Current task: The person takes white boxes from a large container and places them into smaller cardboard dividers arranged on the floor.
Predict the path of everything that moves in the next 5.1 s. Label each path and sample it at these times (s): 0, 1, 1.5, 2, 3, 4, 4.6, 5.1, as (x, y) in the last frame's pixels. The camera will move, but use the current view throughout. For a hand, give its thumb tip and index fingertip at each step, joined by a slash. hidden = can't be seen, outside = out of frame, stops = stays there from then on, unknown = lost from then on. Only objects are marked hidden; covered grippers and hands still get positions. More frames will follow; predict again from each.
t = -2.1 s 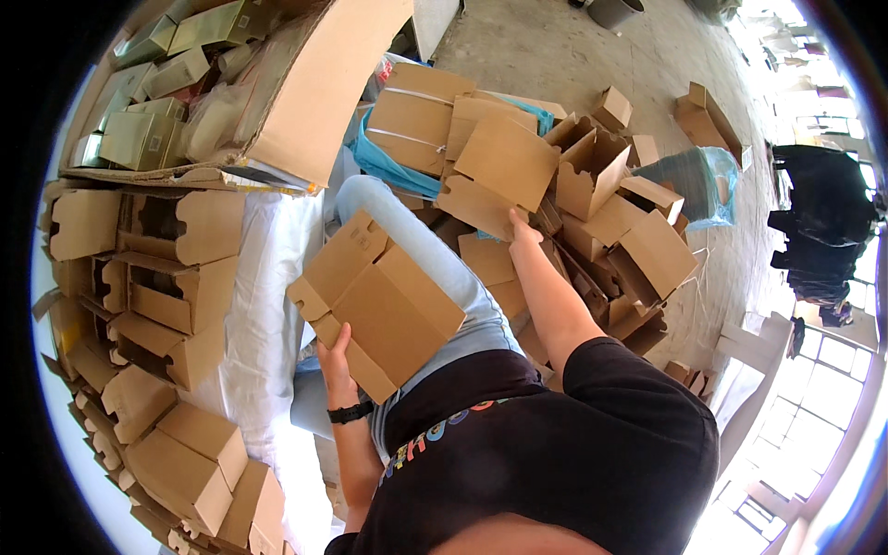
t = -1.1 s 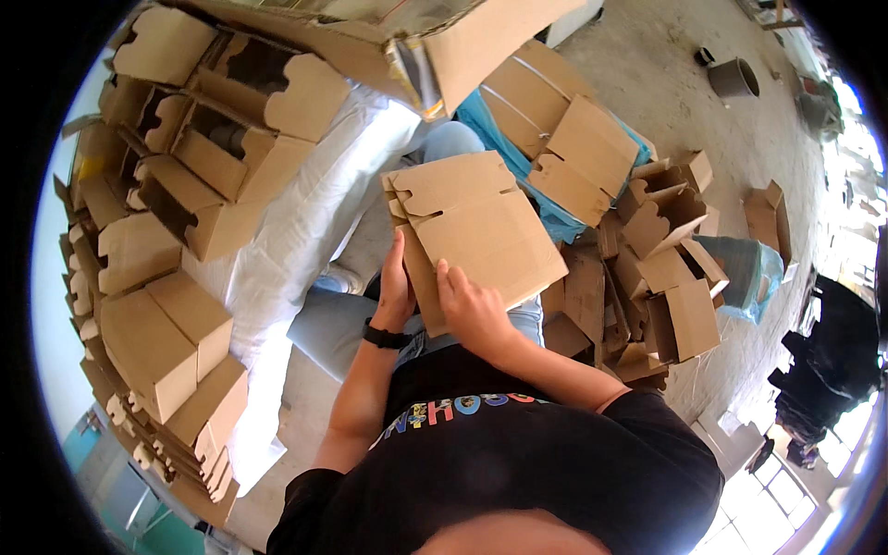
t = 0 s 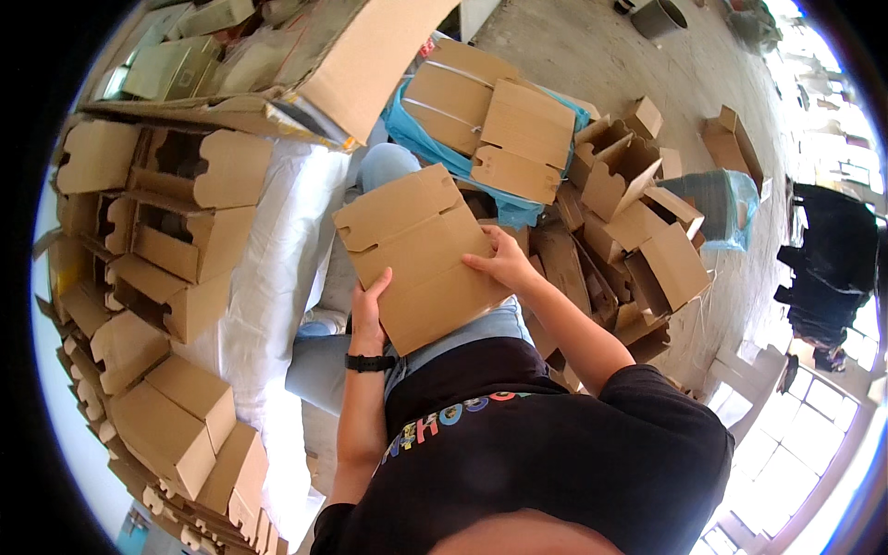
flattened brown cardboard box: (420, 258) (532, 137) (530, 130) (521, 126) stops
small brown cardboard box with tabbed flaps: (620, 176) (620, 176) (620, 176) (620, 176) (515, 153) (407, 237) (399, 238) (416, 231)
left hand: (388, 270)/(386, 258) (386, 269)/(388, 258) (386, 270)/(388, 259) (387, 268)/(388, 256) (408, 248)/(403, 221) (324, 279)/(335, 254) (354, 275)/(337, 250) (362, 267)/(360, 247)
right hand: (466, 256)/(476, 228) (498, 195)/(503, 155) (492, 181)/(503, 145) (555, 151)/(573, 133) (605, 152)/(592, 138) (474, 201)/(471, 198) (439, 250)/(424, 203) (466, 254)/(452, 232)

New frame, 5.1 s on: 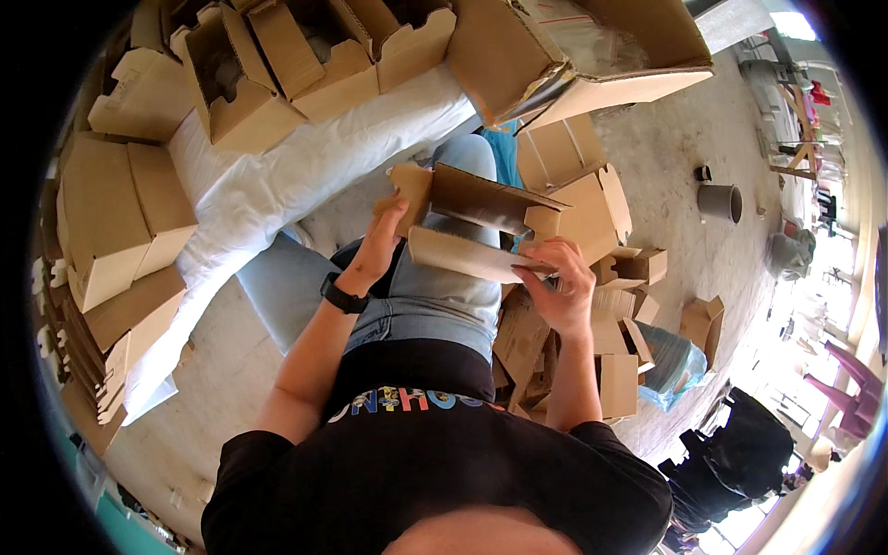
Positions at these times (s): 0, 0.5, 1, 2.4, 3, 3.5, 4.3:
small brown cardboard box with tabbed flaps: (475, 225) (482, 230) (477, 223) (479, 237) (593, 218) stops
left hand: (397, 217)/(404, 200) (401, 217)/(414, 202) (391, 201)/(417, 180) (396, 218)/(401, 205) (407, 237)/(412, 228) (413, 233)/(418, 223) (451, 232)/(455, 225)
right hand: (515, 272)/(528, 250) (529, 286)/(524, 260) (538, 254)/(568, 230) (531, 241)/(544, 222) (559, 245)/(570, 226) (546, 220)/(581, 203) (542, 220)/(579, 197)

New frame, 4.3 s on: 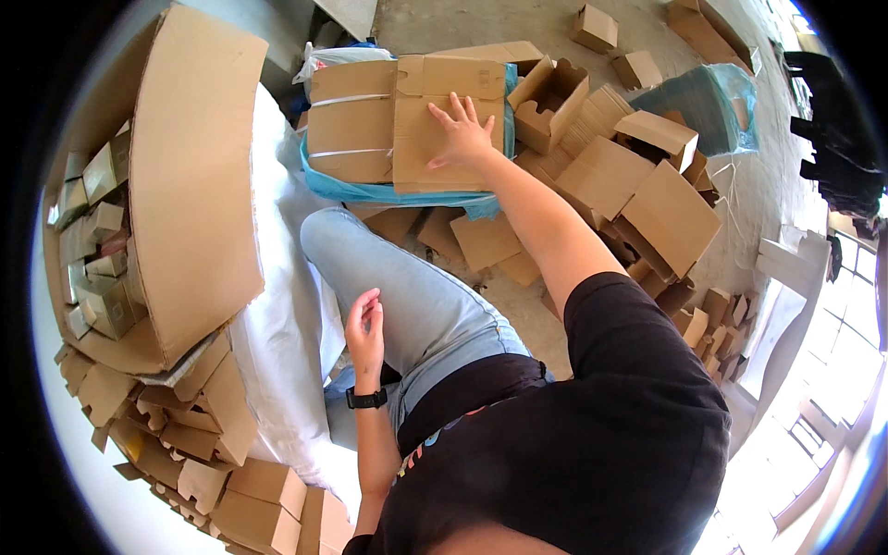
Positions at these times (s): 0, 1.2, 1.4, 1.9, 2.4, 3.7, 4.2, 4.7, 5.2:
small brown cardboard box with tabbed flaps: (549, 104) (562, 107) (570, 105) (481, 128) (360, 358) (347, 370) (333, 420) (334, 419) (342, 423)
left hand: (376, 304)/(375, 292) (377, 329)/(374, 315) (378, 326)/(374, 312) (388, 335)/(379, 315) (385, 392)/(317, 380) (334, 400)/(325, 392) (327, 420)/(330, 420) (332, 427)/(339, 428) (329, 419)/(324, 413)
right hand: (435, 168)/(432, 108) (557, 112)/(555, 100) (620, 101)/(622, 97) (608, 154)/(619, 139) (402, 330)/(406, 317) (319, 294)/(320, 288) (323, 422)/(282, 418) (360, 414)/(297, 418) (357, 418)/(318, 411)

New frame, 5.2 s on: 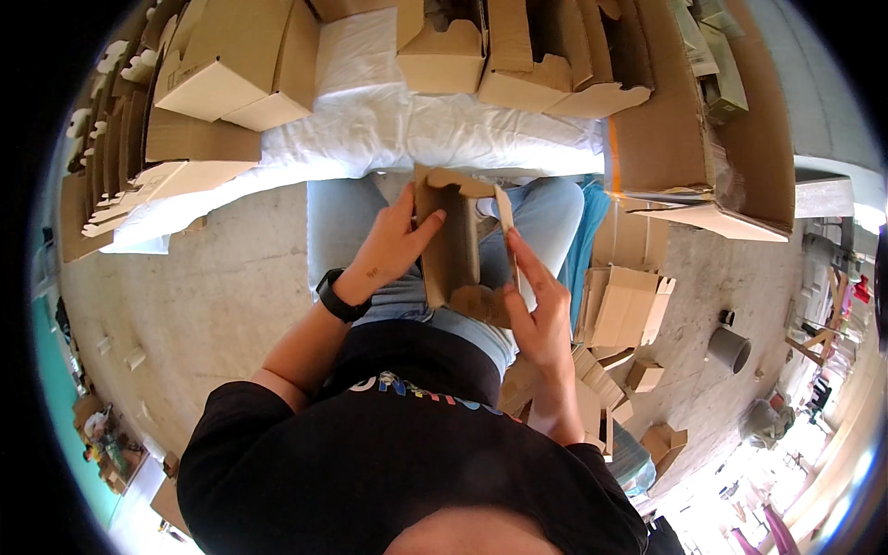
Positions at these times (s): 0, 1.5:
left hand: (437, 211)/(426, 195) (418, 201)/(418, 199)
right hand: (515, 287)/(518, 236) (547, 294)/(568, 290)

